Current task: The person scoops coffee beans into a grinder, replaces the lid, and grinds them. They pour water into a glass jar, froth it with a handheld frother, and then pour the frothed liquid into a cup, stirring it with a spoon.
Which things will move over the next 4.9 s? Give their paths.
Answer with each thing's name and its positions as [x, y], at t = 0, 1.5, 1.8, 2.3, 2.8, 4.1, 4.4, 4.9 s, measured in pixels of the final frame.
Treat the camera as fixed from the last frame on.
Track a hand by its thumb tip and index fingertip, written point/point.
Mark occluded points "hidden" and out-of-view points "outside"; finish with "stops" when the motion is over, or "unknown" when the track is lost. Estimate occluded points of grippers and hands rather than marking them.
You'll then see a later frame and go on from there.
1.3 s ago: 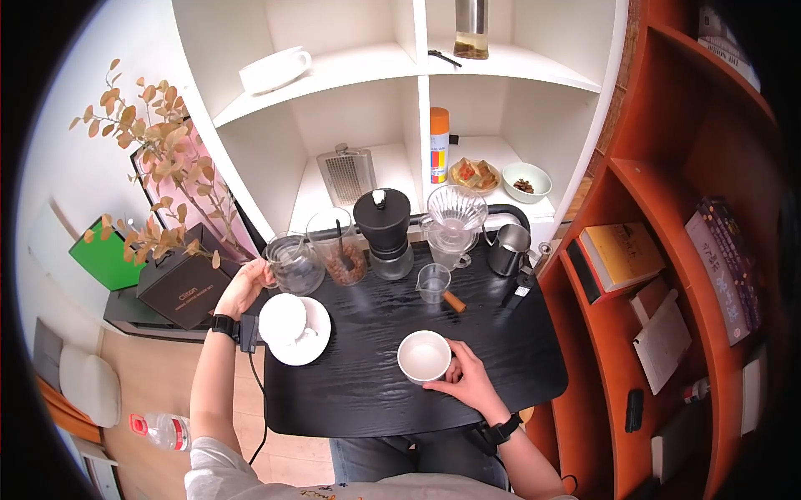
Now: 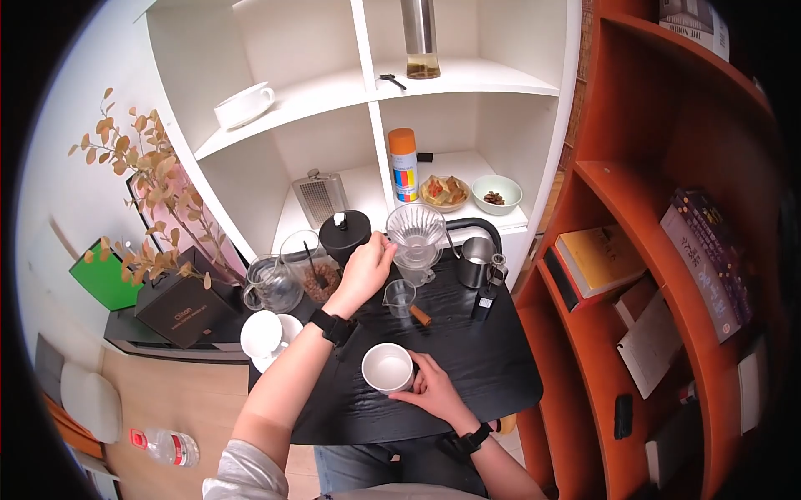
clear ribbed coffee dripper: [416, 230] [229, 253] [245, 252] stops
steel gooseneck kettle: [474, 261] [474, 261] [474, 261] [474, 261] [474, 261] [474, 261] [472, 262] [530, 266]
left hand: [394, 247]/[384, 246] [211, 271]/[217, 280] [226, 267]/[232, 278] [226, 276]/[224, 272] [370, 401]/[337, 359] [390, 393]/[370, 346] stops

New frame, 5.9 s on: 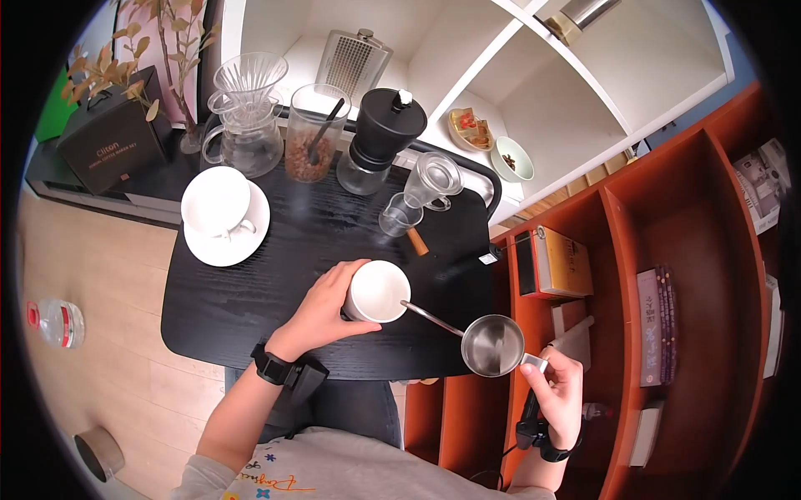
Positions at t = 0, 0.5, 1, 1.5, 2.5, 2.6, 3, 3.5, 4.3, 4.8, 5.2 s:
steel gooseneck kettle: [492, 346] [483, 345] [480, 343] [481, 344] [482, 344] [482, 344] [483, 344] [482, 340] [471, 308] [479, 301] [493, 300]
right hand: [521, 366]/[535, 379] [513, 363]/[532, 370] [509, 360]/[524, 359] [510, 357]/[527, 364] [508, 361]/[528, 366] [508, 360]/[528, 366] [509, 361]/[527, 366] [508, 358]/[527, 358] [503, 322]/[523, 313] [516, 318]/[536, 301] [532, 316]/[553, 305]

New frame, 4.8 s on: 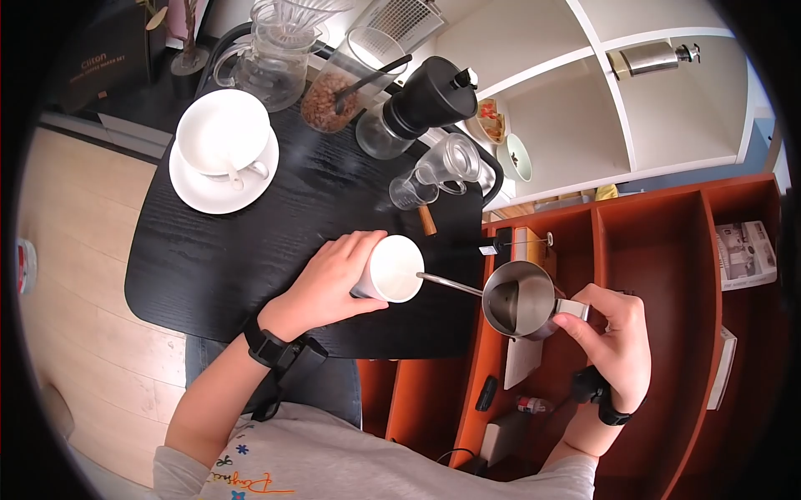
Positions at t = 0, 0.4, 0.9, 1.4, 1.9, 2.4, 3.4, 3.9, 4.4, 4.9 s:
steel gooseneck kettle: [522, 300] [536, 302] [543, 301] [539, 303] [535, 303] [528, 311] [498, 292] [488, 285] [480, 275] [482, 275]
right hand: [555, 321]/[572, 309] [569, 321]/[586, 314] [577, 322]/[591, 317] [571, 325]/[589, 317] [569, 327]/[587, 317] [560, 336]/[578, 320] [533, 318]/[547, 302] [523, 312]/[539, 295] [520, 302]/[530, 285] [518, 308]/[533, 298]

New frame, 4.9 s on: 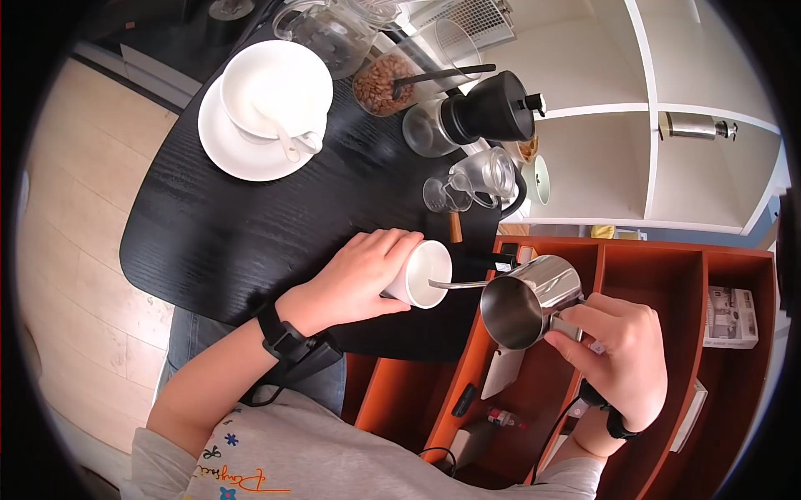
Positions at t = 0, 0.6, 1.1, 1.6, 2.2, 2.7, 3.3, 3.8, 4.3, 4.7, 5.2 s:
steel gooseneck kettle: [529, 302] [536, 316] [530, 309] [526, 295] [515, 272] [517, 281] [531, 282] [536, 319] [544, 353] [559, 290] [534, 245]
right hand: [556, 338]/[572, 332] [561, 353]/[585, 354] [562, 332]/[576, 321] [557, 307]/[566, 294] [547, 290]/[559, 280] [543, 316]/[555, 308] [539, 324]/[554, 324] [545, 343]/[549, 338] [555, 368]/[549, 364] [554, 307]/[550, 308] [528, 255]/[525, 257]

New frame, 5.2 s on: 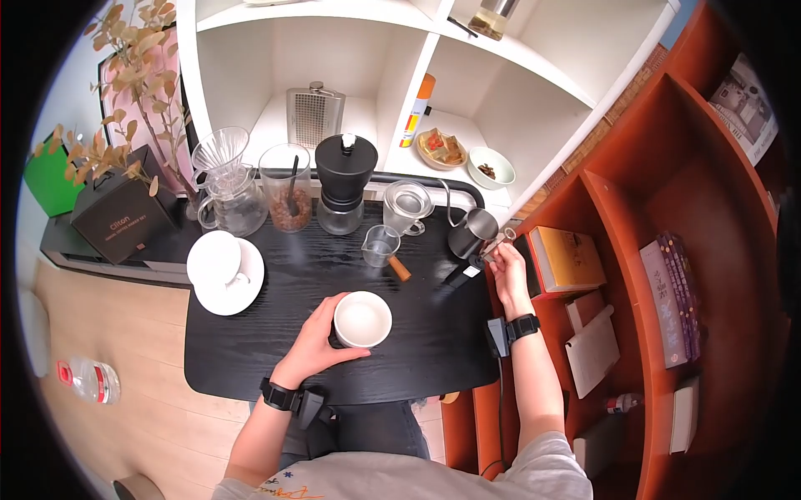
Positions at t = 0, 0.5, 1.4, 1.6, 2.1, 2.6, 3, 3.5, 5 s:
steel gooseneck kettle: [473, 234] [450, 225] stops
black handheld milk frother: [472, 270] [472, 270] [470, 268] [472, 266] [442, 322] [379, 309] [368, 314] [360, 297] [366, 293]
right hand: [501, 241]/[499, 246] [488, 250]/[484, 251] [448, 277]/[485, 253] [452, 272]/[466, 273] [456, 342]/[474, 321] [376, 309]/[387, 277] [356, 308]/[365, 301] [346, 281]/[359, 261] [348, 292]/[357, 269]

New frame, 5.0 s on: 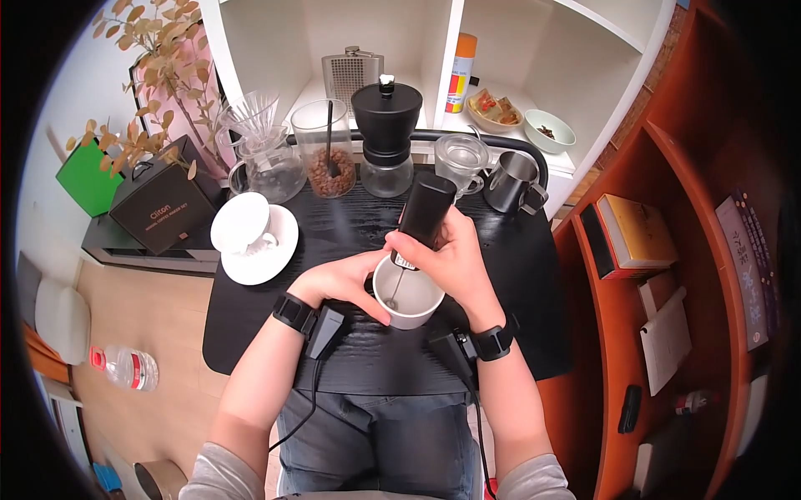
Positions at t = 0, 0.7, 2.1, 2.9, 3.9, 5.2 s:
right hand: [388, 241]/[400, 215] [392, 247]/[391, 237] [385, 251]/[384, 233] [381, 246]/[383, 210] [390, 234]/[420, 185] [406, 218]/[420, 183]

